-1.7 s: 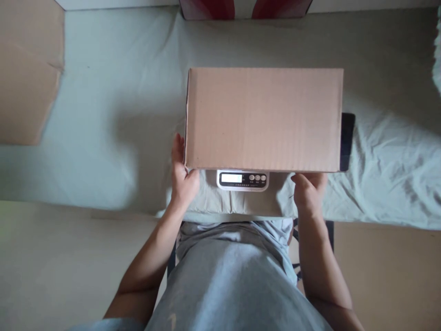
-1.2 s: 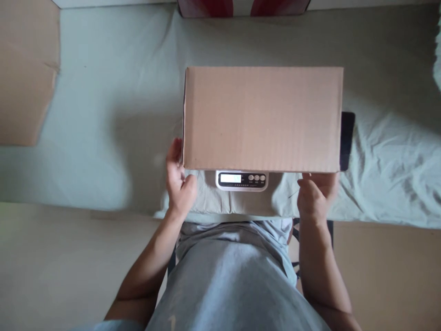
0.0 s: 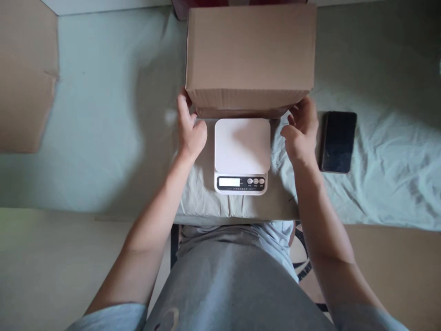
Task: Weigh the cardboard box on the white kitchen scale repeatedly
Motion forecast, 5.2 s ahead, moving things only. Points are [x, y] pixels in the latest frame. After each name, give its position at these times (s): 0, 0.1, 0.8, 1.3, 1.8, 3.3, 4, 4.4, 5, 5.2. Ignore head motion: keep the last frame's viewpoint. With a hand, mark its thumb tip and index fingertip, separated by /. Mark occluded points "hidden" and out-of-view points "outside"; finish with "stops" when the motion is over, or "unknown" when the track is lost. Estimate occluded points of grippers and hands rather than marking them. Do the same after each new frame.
brown cardboard box: [251, 55] [250, 55] [250, 57] [264, 41] [263, 101] [258, 115] [253, 49] [250, 59] stops
left hand: [207, 113]/[189, 83] [205, 115]/[186, 85] [205, 125]/[187, 98] [200, 122]/[180, 87] [203, 185]/[186, 155] [206, 186]/[180, 156] [210, 113]/[181, 78] [207, 121]/[175, 93] [202, 120]/[171, 93] [204, 107]/[178, 75]
right hand: [276, 123]/[290, 92] [277, 126]/[294, 91] [275, 129]/[296, 96] [286, 133]/[306, 91] [288, 189]/[306, 155] [289, 190]/[312, 160] [279, 129]/[298, 87] [276, 130]/[301, 98] [281, 131]/[305, 95] [279, 124]/[296, 88]

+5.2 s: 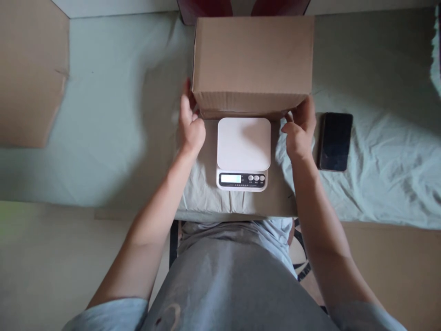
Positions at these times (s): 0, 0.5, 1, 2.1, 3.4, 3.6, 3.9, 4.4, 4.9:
brown cardboard box: [253, 63] [268, 83] [255, 118] [255, 117] [253, 61] [253, 61] [253, 61] [277, 36] [262, 118]
left hand: [208, 106]/[185, 76] [205, 161]/[178, 117] [205, 176]/[184, 142] [204, 177]/[179, 145] [205, 122]/[187, 95] [207, 123]/[191, 98] [207, 124]/[192, 98] [209, 107]/[189, 65] [205, 178]/[188, 151]
right hand: [279, 123]/[295, 89] [298, 170]/[323, 136] [284, 184]/[302, 159] [295, 188]/[324, 153] [275, 130]/[296, 100] [276, 130]/[294, 103] [278, 129]/[295, 102] [295, 118]/[318, 86] [282, 181]/[302, 159]

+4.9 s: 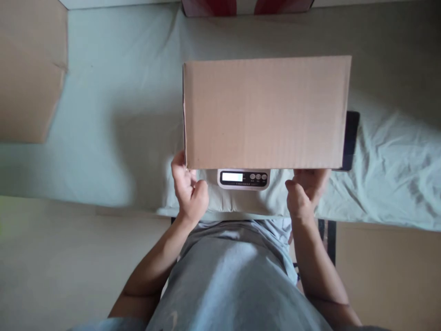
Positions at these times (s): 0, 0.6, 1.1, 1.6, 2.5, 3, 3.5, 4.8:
brown cardboard box: [266, 114] [263, 113] [263, 113] [284, 81] [255, 55] [255, 55] [256, 53] [259, 112]
left hand: [206, 176]/[189, 148] [201, 171]/[178, 142] [199, 173]/[182, 148] [213, 168]/[193, 135] [211, 112]/[188, 85] [208, 119]/[187, 91] [211, 112]/[196, 84] [198, 170]/[177, 140]
right hand: [285, 180]/[306, 157] [286, 179]/[301, 162] [288, 180]/[301, 162] [301, 174]/[333, 141] [280, 124]/[306, 90] [282, 128]/[311, 92] [280, 120]/[295, 88] [285, 172]/[297, 154]

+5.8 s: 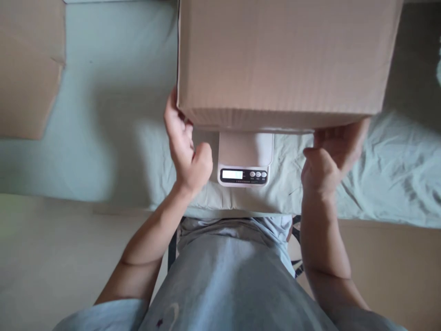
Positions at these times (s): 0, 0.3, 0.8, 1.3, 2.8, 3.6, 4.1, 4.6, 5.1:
brown cardboard box: [285, 57] [267, 35] [259, 51] [258, 52] [275, 81] [259, 107] [259, 107] [259, 107] [293, 62]
left hand: [209, 137]/[184, 88] [208, 94]/[189, 50] [203, 109]/[189, 78] [202, 121]/[192, 90] [206, 163]/[195, 129] [197, 171]/[176, 140] [196, 170]/[184, 145] [188, 167]/[171, 141] [204, 143]/[178, 88]
right hand: [304, 146]/[329, 113] [286, 111]/[305, 79] [281, 119]/[302, 87] [278, 121]/[298, 94] [288, 175]/[309, 143] [287, 176]/[308, 151] [286, 179]/[292, 166] [297, 178]/[323, 153] [327, 158]/[373, 101]

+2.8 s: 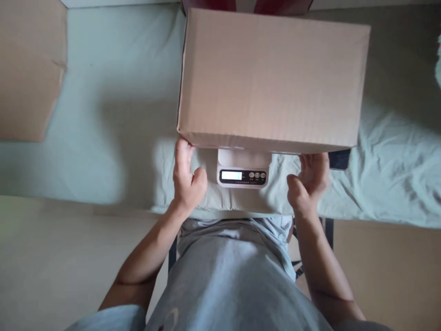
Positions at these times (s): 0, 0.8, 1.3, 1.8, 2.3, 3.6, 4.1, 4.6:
brown cardboard box: [273, 83] [257, 108] [257, 108] [257, 108] [290, 65] [254, 54] stops
left hand: [206, 164]/[193, 131] [197, 172]/[175, 141] [196, 171]/[183, 146] [187, 168]/[171, 142] [203, 145]/[176, 91] [188, 109]/[183, 96] stops
right hand: [287, 176]/[308, 144] [286, 177]/[307, 151] [285, 179]/[291, 167] [296, 179]/[321, 154] [324, 159]/[369, 103] [315, 133]/[351, 108] [316, 145]/[367, 125] [277, 141]/[282, 125]

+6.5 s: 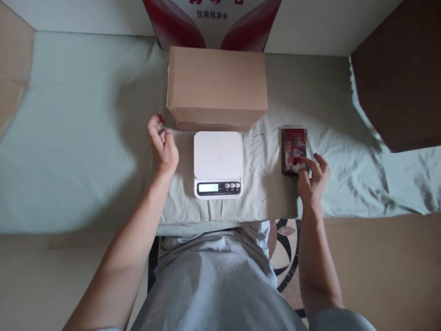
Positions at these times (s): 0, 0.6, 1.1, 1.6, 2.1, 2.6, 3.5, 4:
right hand: [303, 171]/[300, 160] [292, 168]/[292, 155] [295, 170]/[293, 156] [307, 176]/[304, 163] [305, 175]/[301, 163] [299, 170]/[298, 156] [295, 169]/[293, 154] [305, 172]/[304, 158]

